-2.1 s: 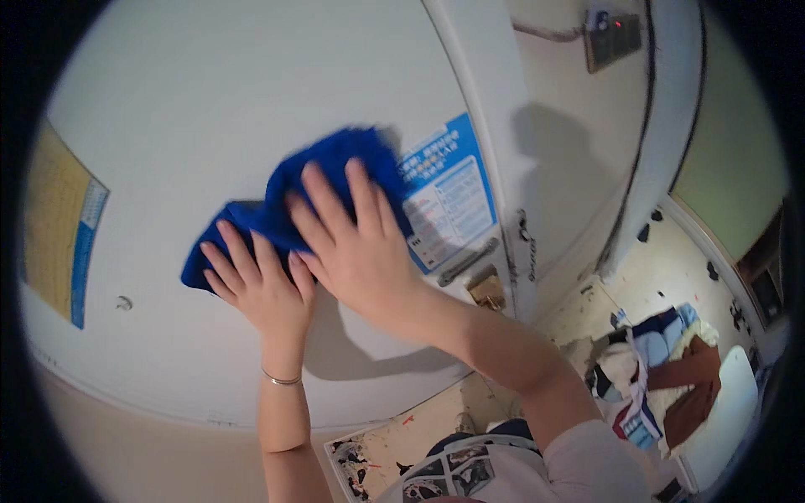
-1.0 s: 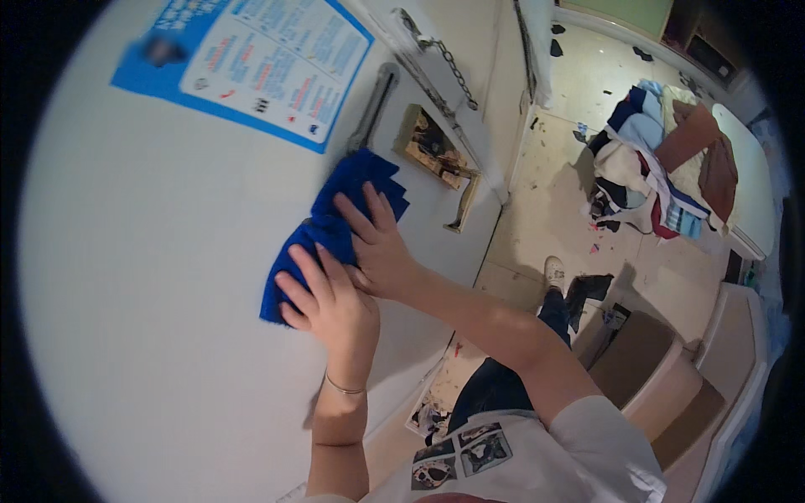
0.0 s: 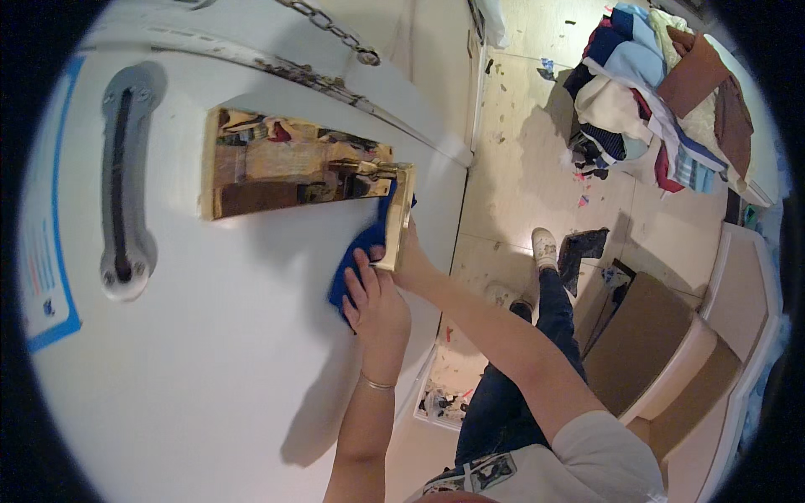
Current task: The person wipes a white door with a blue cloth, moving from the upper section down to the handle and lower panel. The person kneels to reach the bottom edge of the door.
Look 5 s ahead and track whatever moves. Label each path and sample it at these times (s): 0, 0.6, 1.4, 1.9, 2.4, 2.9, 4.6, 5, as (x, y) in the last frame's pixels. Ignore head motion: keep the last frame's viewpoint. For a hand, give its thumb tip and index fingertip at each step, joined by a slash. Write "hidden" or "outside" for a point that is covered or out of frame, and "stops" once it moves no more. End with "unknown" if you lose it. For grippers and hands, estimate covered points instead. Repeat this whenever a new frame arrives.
blue cleaning cloth: (369, 248) (410, 180) (402, 128) (420, 173) (396, 195) (391, 279) (246, 385) (229, 413)
left hand: (388, 287)/(373, 260) (417, 232)/(411, 202) (426, 192)/(401, 169) (431, 205)/(419, 179) (411, 245)/(395, 221) (406, 319)/(394, 290) (313, 417)/(274, 414) (300, 437)/(251, 445)
right hand: (370, 249)/(382, 204) (410, 188)/(420, 159) (398, 154)/(391, 117) (417, 180)/(424, 162) (402, 224)/(400, 198) (391, 291)/(398, 268) (245, 413)/(195, 379) (239, 435)/(184, 405)

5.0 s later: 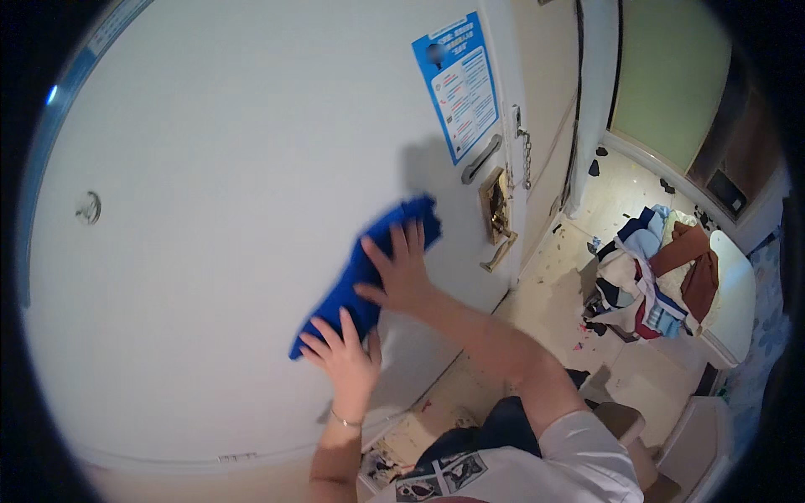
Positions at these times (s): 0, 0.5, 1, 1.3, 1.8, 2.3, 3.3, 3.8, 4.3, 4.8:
blue cleaning cloth: (362, 275) (379, 272) (228, 262) (255, 336) (234, 394) (210, 431) (175, 442) (303, 432) (269, 419) (320, 425)
left hand: (368, 334)/(336, 312) (381, 308)/(342, 297) (251, 294)/(184, 293) (265, 358)/(214, 369) (244, 390)/(211, 410) (218, 438)/(201, 461) (183, 448)/(166, 458) (302, 443)/(289, 450) (270, 425)/(253, 443) (325, 426)/(311, 441)
right hand: (353, 292)/(361, 242) (369, 283)/(372, 239) (252, 263)/(218, 209) (267, 329)/(232, 310) (267, 392)/(240, 386) (239, 426)/(211, 423) (201, 445)/(175, 439) (328, 430)/(308, 428) (306, 413)/(281, 407) (348, 423)/(326, 426)

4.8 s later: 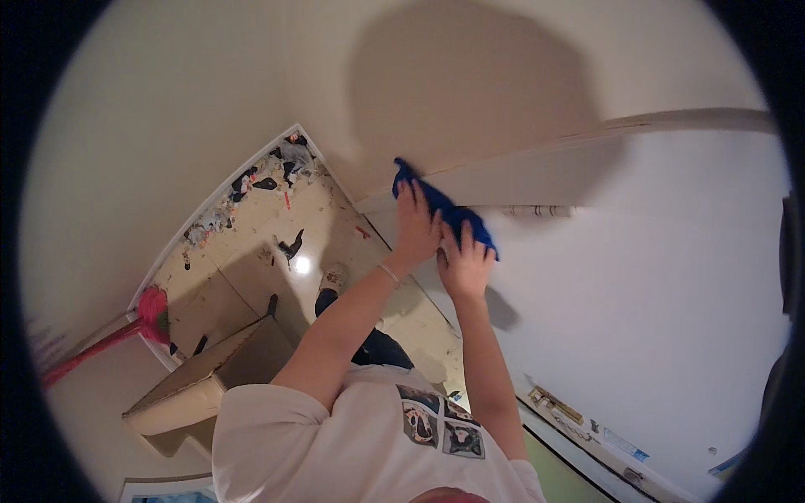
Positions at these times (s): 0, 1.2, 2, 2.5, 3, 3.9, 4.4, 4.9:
blue cleaning cloth: (444, 210) (453, 209) (504, 249) (446, 235) (541, 270) (595, 295) (705, 373) (578, 352)
left hand: (439, 213)/(415, 180) (459, 212)/(429, 174) (516, 265)/(482, 223) (451, 237)/(425, 216) (533, 285)/(533, 241) (581, 301)/(612, 284) (696, 372)/(726, 365) (557, 349)/(581, 352)
right hand: (444, 253)/(447, 225) (452, 259)/(485, 236) (493, 273)/(525, 272) (452, 266)/(453, 243) (537, 279)/(586, 290) (579, 298)/(614, 315) (693, 374)/(713, 393) (574, 357)/(589, 369)

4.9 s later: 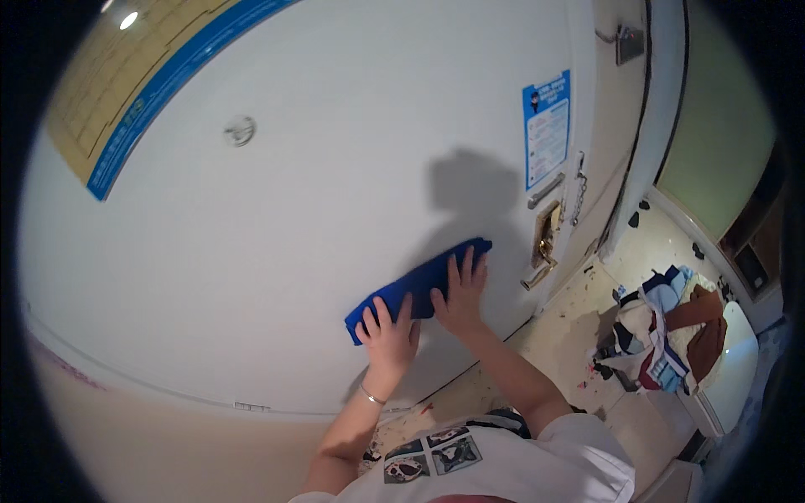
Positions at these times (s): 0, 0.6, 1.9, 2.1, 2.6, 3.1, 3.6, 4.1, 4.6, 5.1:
blue cleaning cloth: (418, 289) (441, 238) (439, 341) (423, 352) (467, 309) (505, 291) (500, 317) (480, 292) (454, 341) (404, 349)
left hand: (413, 319)/(408, 294) (439, 275)/(430, 244) (429, 369)/(437, 348) (410, 382)/(416, 361) (455, 345)/(459, 322) (498, 312)/(499, 292) (494, 341)/(494, 324) (481, 316)/(476, 301) (444, 360)/(441, 350) (397, 361)/(383, 355)
right hand: (432, 286)/(454, 251) (441, 237)/(472, 197) (452, 333)/(469, 327) (432, 346)/(452, 341) (473, 298)/(495, 286) (510, 272)/(535, 260) (505, 309)/(522, 299) (485, 279)/(507, 266) (450, 343)/(465, 326) (405, 353)/(411, 334)

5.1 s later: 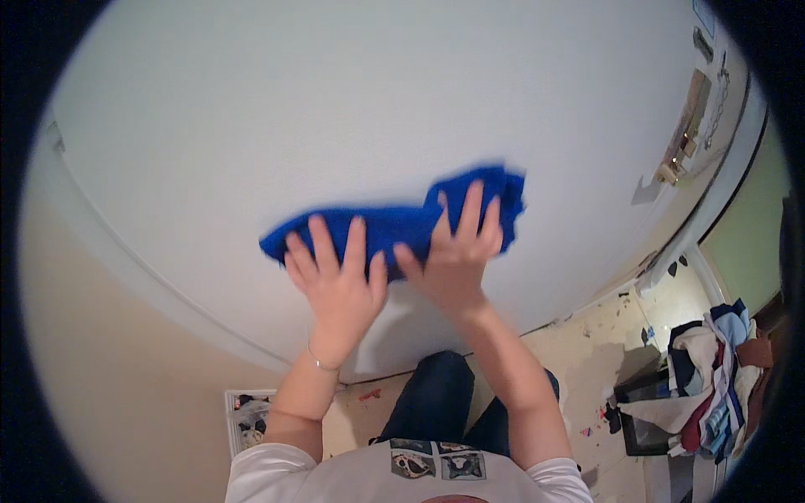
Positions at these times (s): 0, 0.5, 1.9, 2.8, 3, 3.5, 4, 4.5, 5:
blue cleaning cloth: (402, 226) (281, 169) (278, 328) (333, 345) (368, 361) (386, 282) (448, 334) (523, 245) (532, 278)
left hand: (373, 257)/(352, 219) (274, 193)/(212, 155) (263, 336)/(229, 333) (338, 348)/(282, 346) (372, 371)/(329, 360) (385, 300)/(342, 282) (439, 359)/(437, 343) (500, 281)/(509, 252) (509, 305)/(525, 285)
right hand: (399, 240)/(436, 194) (304, 194)/(290, 134) (301, 336)/(277, 326) (350, 352)/(326, 342) (386, 367)/(367, 360) (388, 299)/(398, 270) (450, 333)/(477, 316) (531, 236)/(568, 211) (540, 265)/(569, 261)

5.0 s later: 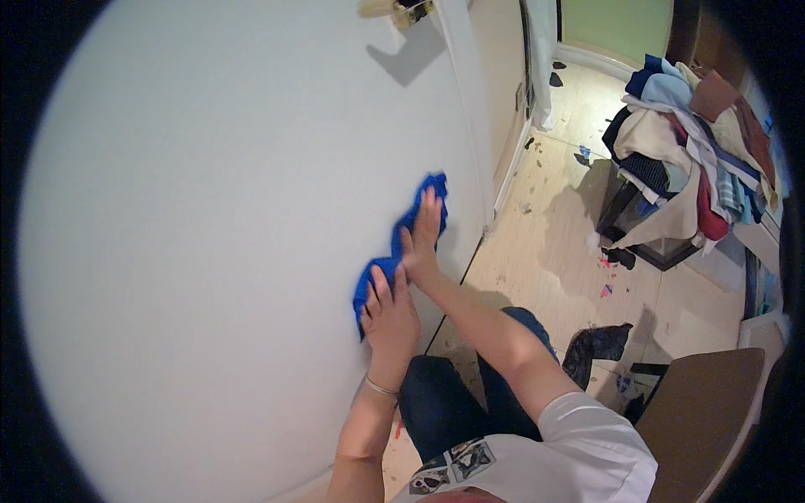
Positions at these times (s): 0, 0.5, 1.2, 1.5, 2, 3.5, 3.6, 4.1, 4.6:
blue cleaning cloth: (400, 249) (399, 113) (441, 260) (417, 212) (447, 237) (336, 301) (293, 302) (377, 373) (292, 415)
left hand: (402, 294)/(397, 265) (414, 170)/(404, 132) (439, 292)/(441, 269) (421, 260)/(416, 236) (440, 274)/(444, 252) (333, 370)/(315, 343) (296, 375)/(271, 347) (381, 388)/(354, 398) (294, 416)/(269, 445)
right hand: (398, 228)/(423, 193) (394, 94)/(411, 54) (445, 242)/(459, 234) (406, 210)/(428, 172) (443, 230)/(457, 210) (324, 312)/(331, 237) (283, 313)/(282, 219) (398, 363)/(376, 353) (337, 400)/(314, 408)

